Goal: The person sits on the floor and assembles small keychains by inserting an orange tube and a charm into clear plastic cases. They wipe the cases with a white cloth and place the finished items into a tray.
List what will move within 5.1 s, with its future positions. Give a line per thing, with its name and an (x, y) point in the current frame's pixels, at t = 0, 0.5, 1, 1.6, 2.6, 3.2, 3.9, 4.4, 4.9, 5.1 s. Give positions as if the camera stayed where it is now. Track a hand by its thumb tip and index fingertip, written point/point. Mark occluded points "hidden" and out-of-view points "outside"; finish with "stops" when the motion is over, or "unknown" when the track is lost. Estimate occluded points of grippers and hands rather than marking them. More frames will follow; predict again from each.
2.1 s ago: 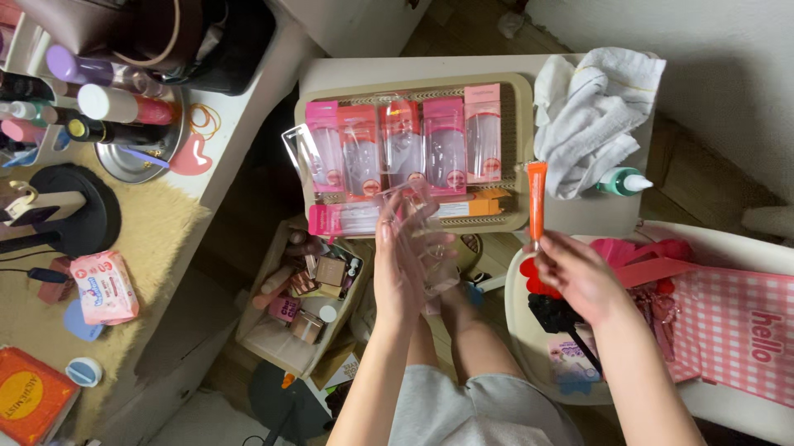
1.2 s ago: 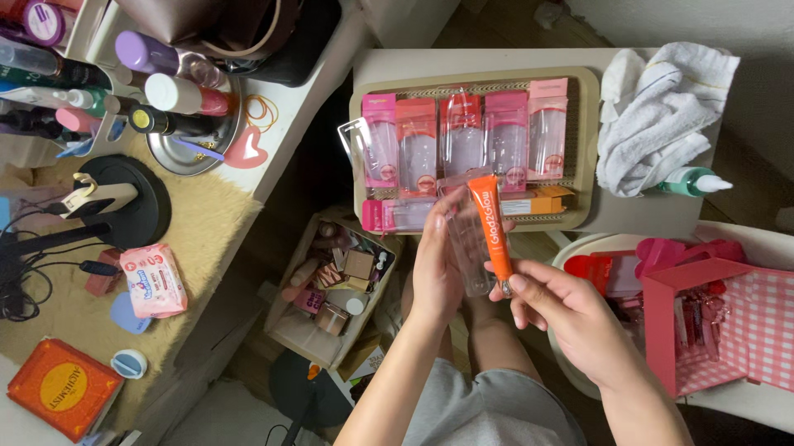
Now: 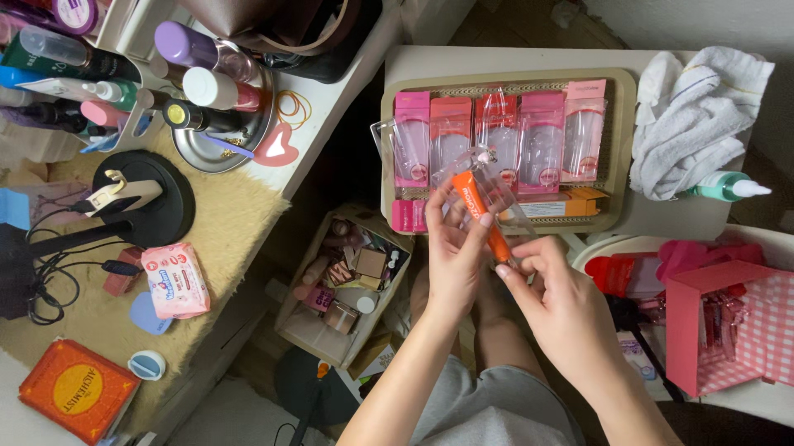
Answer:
orange tube with keychain charm: (483, 218) (477, 214) (483, 217) (488, 225) (488, 222) (496, 219) (508, 246) (526, 272) (555, 281) (562, 282)
clear plastic blister case: (490, 211) (490, 210) (498, 212) (503, 225) (501, 225) (507, 225) (518, 252) (528, 276) (554, 285) (560, 282)
left hand: (488, 219)/(455, 179) (488, 219)/(459, 182) (496, 222)/(480, 187) (500, 228)/(491, 192) (496, 225)/(487, 190) (492, 219)/(491, 188) (486, 228)/(503, 224) (501, 246)/(509, 255) (535, 263)/(541, 260) (550, 263)/(549, 257)
right hand: (502, 272)/(522, 255) (505, 267)/(519, 255) (515, 266)/(527, 229) (574, 205)/(581, 157) (530, 232)/(545, 220) (527, 242)/(538, 222) (567, 258)/(560, 246) (599, 274)/(579, 265) (642, 272)/(600, 272) (594, 282)/(601, 269)

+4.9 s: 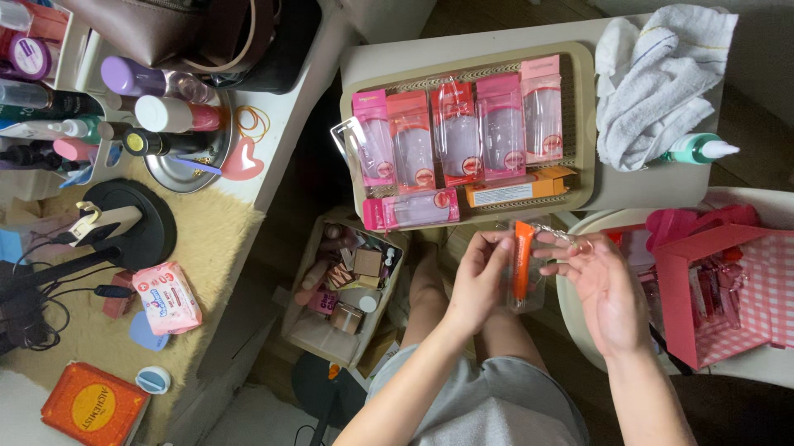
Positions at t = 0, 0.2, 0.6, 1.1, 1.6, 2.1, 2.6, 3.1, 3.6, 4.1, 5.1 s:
orange tube with keychain charm: (522, 261) (531, 261) (554, 267) (608, 238) (666, 231) (656, 233) (649, 232) (637, 229) (638, 230) (637, 229) (583, 258)
clear plastic blister case: (525, 265) (529, 261) (545, 263) (545, 249) (572, 135) (572, 124) stops
clear plastic blister case: (543, 121) (543, 121) (543, 121) (543, 121) (543, 121) (543, 121) (535, 110) (520, 123) (533, 122) stops
left hand: (504, 246)/(511, 241) (517, 244)/(518, 238) (548, 257)/(540, 249) (533, 227)/(532, 225) (579, 138)/(558, 117) (542, 122)/(523, 116) (540, 135)/(522, 134) (508, 144)/(510, 148) (532, 150)/(497, 139) (528, 157)/(502, 135) (574, 283)/(568, 255)
right hand: (602, 242)/(563, 247) (559, 258)/(567, 244) (563, 254)/(588, 231) (647, 247)/(650, 224) (699, 240)/(707, 221) (691, 242)/(693, 225) (678, 241)/(684, 224) (667, 238)/(673, 221) (667, 237)/(671, 220) (668, 236)/(674, 218) (627, 227)/(588, 239)

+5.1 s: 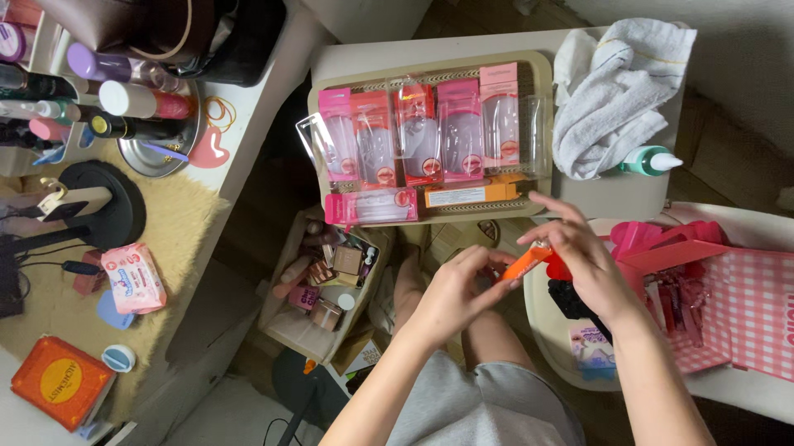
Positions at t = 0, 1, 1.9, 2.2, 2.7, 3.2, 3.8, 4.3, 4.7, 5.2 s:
orange tube with keychain charm: (522, 265) (473, 241) (474, 231) (458, 231) (436, 234) (436, 234) (430, 234) (424, 234) stops
clear plastic blister case: (533, 136) (533, 136) (533, 136) (533, 136) (530, 137) (536, 150) (541, 152) (545, 155) stops
left hand: (512, 288)/(509, 262) (473, 250)/(469, 237) (473, 248)/(467, 236) (459, 247)/(452, 234) (439, 246)/(432, 233) (437, 244)/(432, 233) (432, 244)/(427, 232) (426, 244)/(420, 232) stops
right hand: (562, 236)/(532, 246) (524, 235)/(504, 225) (522, 218)/(511, 204) (525, 167)/(550, 149) (527, 170)/(539, 155) (532, 156)/(555, 158) (532, 167)/(575, 148) (564, 161)/(571, 153) (561, 166)/(570, 151) (568, 168)/(575, 153)

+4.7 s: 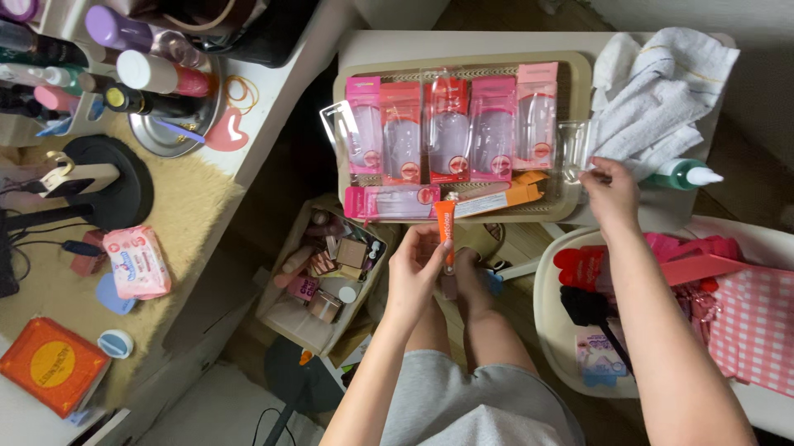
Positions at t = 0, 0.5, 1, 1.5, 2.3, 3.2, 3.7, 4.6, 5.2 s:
orange tube with keychain charm: (445, 234) (448, 233) (453, 233) (477, 251) (466, 219) (467, 214) (467, 213) (463, 210) (463, 206)
clear plastic blister case: (572, 161) (575, 161) (564, 161) (507, 167) (491, 196) stops
left hand: (448, 244)/(442, 233) (449, 243)/(443, 230) (454, 243)/(449, 230) (475, 265)/(475, 249) (466, 229)/(461, 215) (468, 225)/(462, 209) (468, 223)/(461, 206) stops
right hand: (581, 174)/(590, 159) (589, 177)/(596, 161) (583, 182)/(583, 165) (529, 190)/(531, 170) (519, 206)/(505, 183) (517, 206)/(506, 184) (513, 209)/(502, 180) (522, 200)/(504, 181) (509, 214)/(504, 182)

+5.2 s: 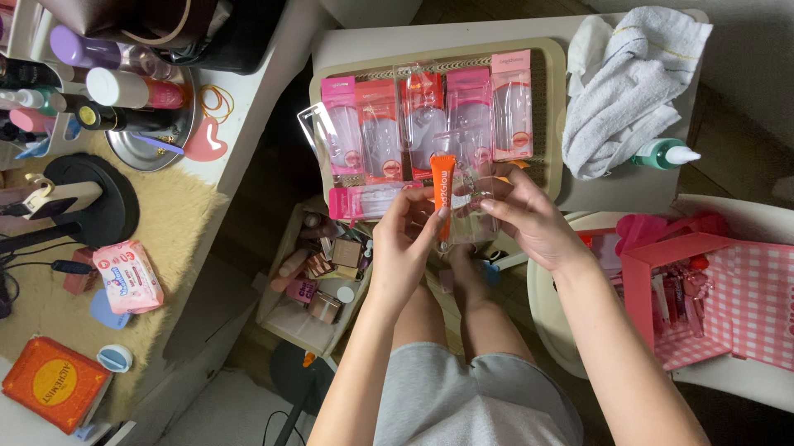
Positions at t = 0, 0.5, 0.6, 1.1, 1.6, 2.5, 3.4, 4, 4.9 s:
orange tube with keychain charm: (442, 199) (443, 234) (449, 237) (449, 229) (420, 219) (424, 221) (416, 217) (461, 213) (482, 230)
clear plastic blister case: (470, 192) (474, 215) (478, 219) (539, 181) (577, 145) (585, 132) (585, 132) hidden hidden
clear plastic blister case: (512, 116) (512, 116) (512, 116) (512, 116) (512, 116) (516, 117) (529, 104) (490, 134) (467, 166)
left hand: (444, 212)/(437, 194) (444, 245)/(437, 229) (450, 247)/(443, 234) (450, 240)/(444, 224) (423, 229)/(417, 213) (425, 234)/(419, 213) (418, 230)/(412, 211) (454, 237)/(443, 214) (474, 259)/(462, 231)
right hand: (490, 205)/(484, 172) (495, 228)/(487, 201) (496, 232)/(488, 205) (550, 198)/(540, 181) (588, 153)/(600, 141) (522, 124)/(538, 110) (537, 118)/(539, 106) (506, 163)/(492, 127) (487, 186)/(471, 154)

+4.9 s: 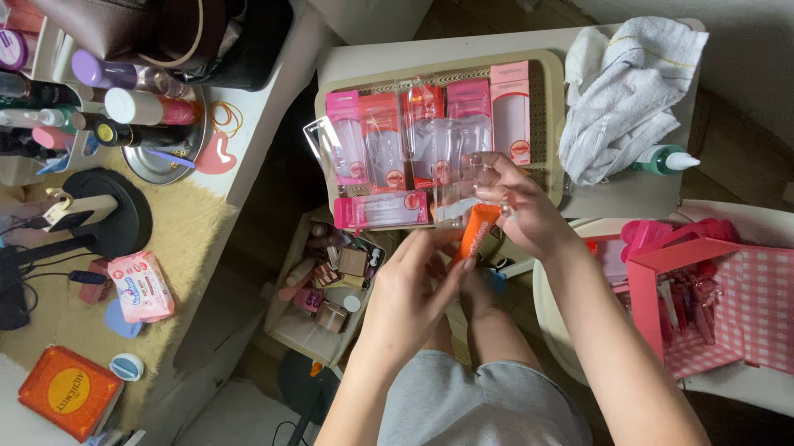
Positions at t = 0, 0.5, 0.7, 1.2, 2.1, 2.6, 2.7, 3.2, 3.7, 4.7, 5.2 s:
orange tube with keychain charm: (474, 235) (444, 203) (447, 202) (438, 203) (433, 206) (438, 200) (439, 200) (439, 197) (440, 196) (442, 205) (448, 206)
clear plastic blister case: (457, 173) (457, 193) (460, 195) (457, 198) (457, 202) (454, 204) (454, 204) (455, 205) (455, 205) (460, 209) (460, 211)
left hand: (467, 265)/(455, 237) (445, 225)/(432, 204) (446, 226)/(434, 203) (443, 223)/(428, 205) (438, 224)/(423, 205) (444, 222)/(426, 198) (444, 221)/(426, 199) (442, 218)/(424, 187) (445, 217)/(424, 183) (439, 230)/(428, 194) (445, 237)/(437, 193)
right hand: (481, 192)/(466, 162) (479, 201)/(463, 171) (479, 199)/(466, 167) (483, 196)/(464, 168) (468, 208)/(458, 164) (473, 211)/(455, 171) (476, 212)/(459, 169) (475, 213)/(457, 172) (476, 211)/(460, 172) (484, 203)/(459, 172) (475, 205)/(460, 178)

